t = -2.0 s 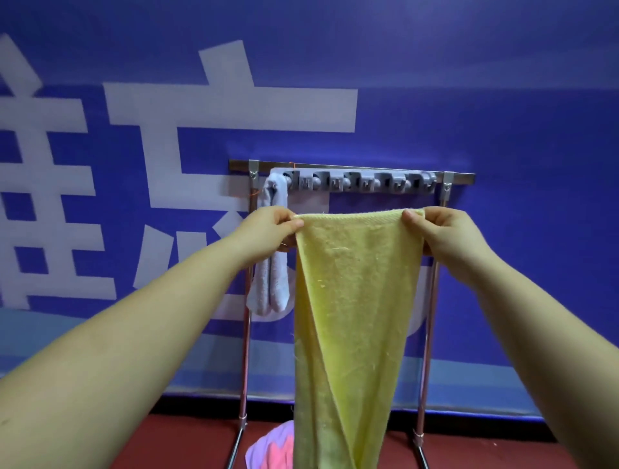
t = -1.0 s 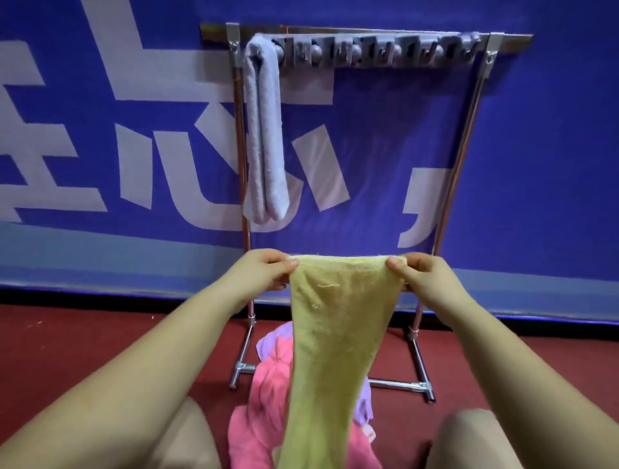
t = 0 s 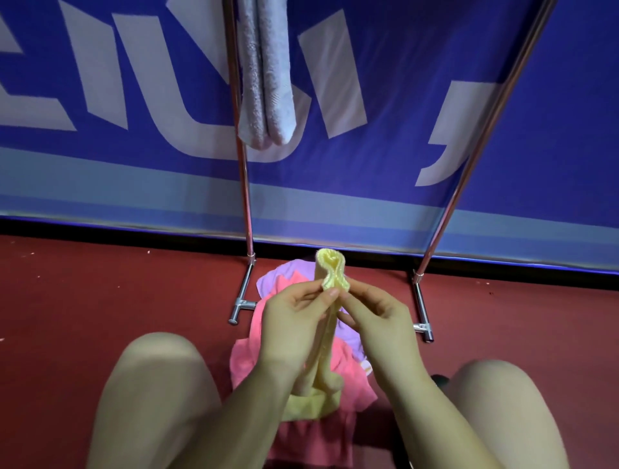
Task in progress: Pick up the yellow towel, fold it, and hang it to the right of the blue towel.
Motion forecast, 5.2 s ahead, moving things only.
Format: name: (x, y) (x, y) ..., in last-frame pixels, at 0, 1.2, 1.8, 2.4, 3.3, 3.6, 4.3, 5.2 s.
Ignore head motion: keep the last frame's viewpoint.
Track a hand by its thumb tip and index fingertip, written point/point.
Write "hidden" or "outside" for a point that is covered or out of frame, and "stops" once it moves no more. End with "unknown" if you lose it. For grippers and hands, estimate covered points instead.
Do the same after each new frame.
yellow towel: (323, 353) (340, 275) (383, 188) (375, 261) (392, 275) (360, 282) (348, 263) (365, 105)
left hand: (336, 290)/(340, 283) (314, 124)/(339, 116) (385, 69)/(402, 53) (378, 59)/(409, 62) (373, 242)/(382, 250) (353, 199)/(371, 208) (352, 183)/(361, 194) outside
right hand: (335, 294)/(328, 286) (387, 133)/(378, 133) outside (455, 170)/(357, 211) (432, 147)/(410, 173) (415, 200)/(378, 235) (408, 169)/(419, 199) outside

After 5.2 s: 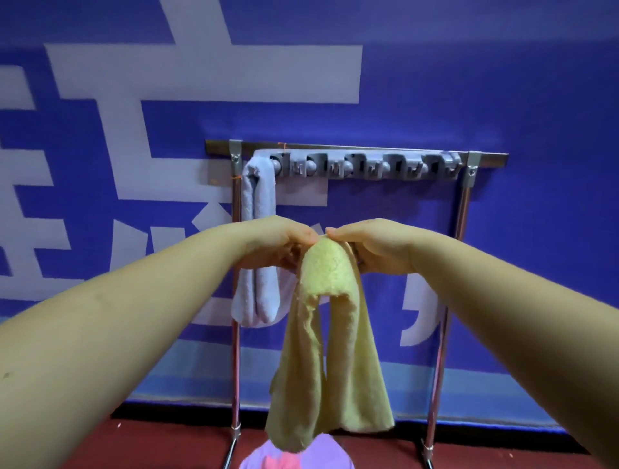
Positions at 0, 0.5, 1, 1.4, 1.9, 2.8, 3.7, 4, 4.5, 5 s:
yellow towel: (331, 334) (321, 263) (298, 250) (305, 237) (298, 241) (295, 272) (291, 267) (296, 259) (310, 253) (307, 242)
left hand: (320, 242)/(323, 252) (310, 153)/(310, 156) (291, 156)/(287, 160) (296, 127)/(298, 139) (294, 145)/(289, 153) (300, 173)/(285, 172) (281, 170)/(285, 157) (285, 196)/(297, 199) (279, 226)/(312, 238) (285, 267)/(318, 284)
right hand: (323, 234)/(316, 254) (319, 140)/(326, 158) (296, 144)/(309, 155) (297, 123)/(299, 136) (297, 142)/(309, 153) (295, 159)/(306, 164) (299, 176)/(306, 173) (315, 191)/(315, 198) (328, 231)/(300, 246) (318, 269)/(294, 283)

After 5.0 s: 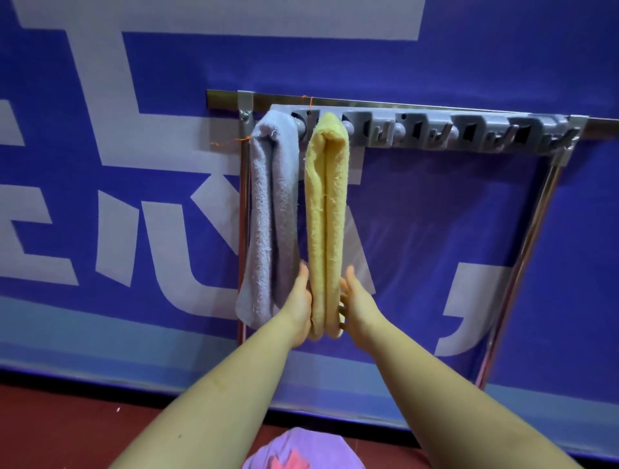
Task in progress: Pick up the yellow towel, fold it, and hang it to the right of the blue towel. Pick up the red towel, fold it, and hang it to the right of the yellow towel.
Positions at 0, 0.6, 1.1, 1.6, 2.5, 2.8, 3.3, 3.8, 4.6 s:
yellow towel: (326, 227) (313, 242) stops
pinkish-red towel: (288, 461) (288, 461) (288, 461) (288, 461) (288, 461) outside outside outside outside
left hand: (306, 264)/(347, 288) (312, 344)/(301, 354) (309, 440)/(294, 397) outside outside outside outside outside outside
right hand: (348, 268)/(316, 284) (323, 331)/(338, 314) (345, 453)/(349, 392) outside outside outside outside outside outside

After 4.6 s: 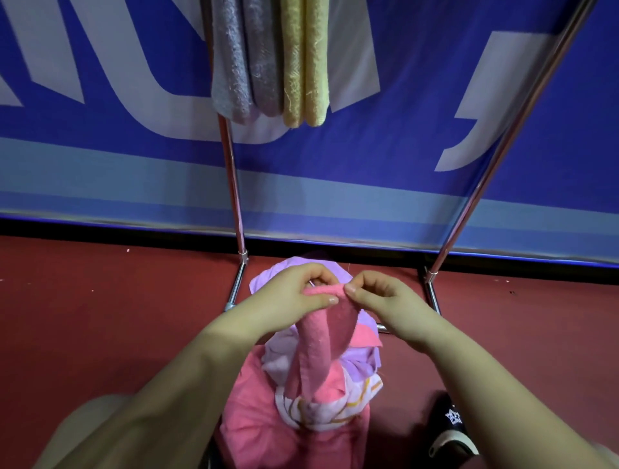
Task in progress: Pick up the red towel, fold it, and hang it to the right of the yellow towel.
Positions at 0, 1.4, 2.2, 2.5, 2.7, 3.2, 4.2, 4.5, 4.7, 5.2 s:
pinkish-red towel: (323, 343) (331, 326) (355, 314) (362, 313) (358, 318) (352, 320) (345, 307) (331, 310) (322, 307) (329, 300)
left hand: (339, 298)/(339, 290) (328, 280)/(327, 283) (316, 294)/(304, 296) (309, 269)/(313, 269) (332, 273)/(341, 265) (357, 261)/(357, 255) (321, 245)/(329, 247) (290, 242)/(304, 245) (272, 240)/(284, 242) (264, 200)/(272, 202)
right hand: (344, 288)/(348, 301) (383, 271)/(379, 257) (419, 257)/(421, 260) (427, 261)/(431, 261) (387, 265)/(397, 266) (362, 258)/(362, 250) (369, 324)/(367, 308) (366, 318)/(364, 301) (362, 301)/(370, 296) (417, 221)/(421, 232)

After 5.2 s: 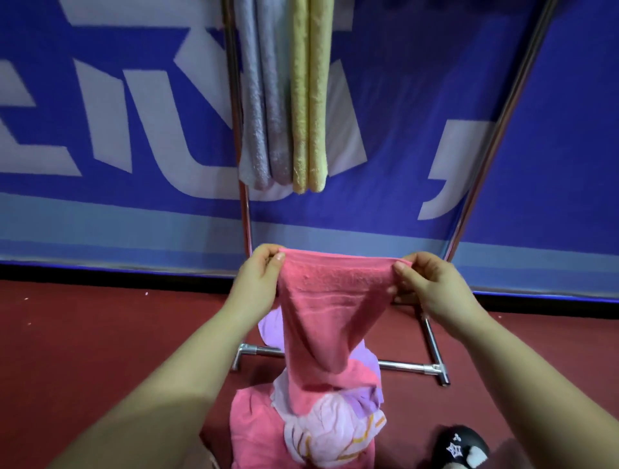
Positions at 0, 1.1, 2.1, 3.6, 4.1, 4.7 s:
pinkish-red towel: (331, 319) (349, 377) (341, 410) (390, 223) (354, 274) (375, 280)
left hand: (281, 251)/(288, 252) (276, 217)/(300, 215) (338, 296)/(342, 280) (395, 116)/(409, 97) (370, 59)/(402, 60) (310, 116)/(331, 114)
right hand: (394, 264)/(397, 273) (432, 221)/(455, 232) (357, 289)/(337, 302) outside (473, 55)/(375, 138) (417, 126)/(351, 118)

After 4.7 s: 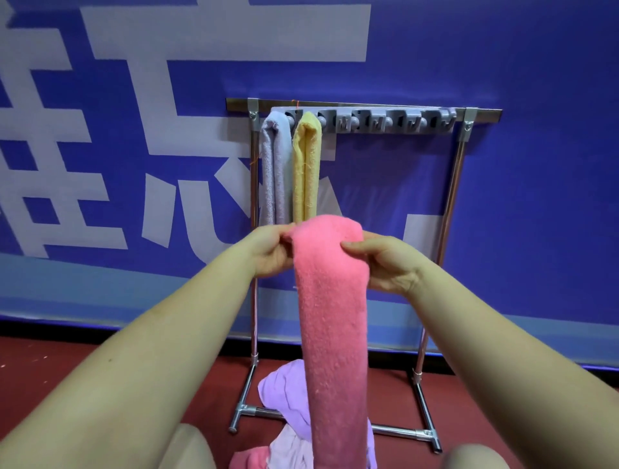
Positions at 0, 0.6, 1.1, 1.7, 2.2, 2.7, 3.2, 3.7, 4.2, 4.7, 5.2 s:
pinkish-red towel: (334, 324) (330, 287) (304, 303) (321, 280) (345, 249) (352, 199) (341, 170) (335, 178) (337, 190) (339, 188) (344, 192)
left hand: (301, 230)/(311, 232) (319, 250)/(333, 249) (313, 228)/(323, 228) (335, 209)/(341, 221) (350, 168)/(357, 183) (354, 129)/(359, 136) (346, 99)/(346, 105) (342, 115)/(339, 114) (342, 98)/(345, 104) (343, 149)/(340, 159) (325, 157)/(325, 166)
right hand: (339, 252)/(319, 239) (368, 223)/(357, 233) (342, 234)/(346, 243) (351, 205)/(338, 219) (351, 161)/(335, 177) (361, 126)/(355, 136) (349, 92)/(352, 103) (342, 113)/(355, 124) (353, 106)/(359, 108) (345, 149)/(343, 155) (373, 161)/(370, 161)

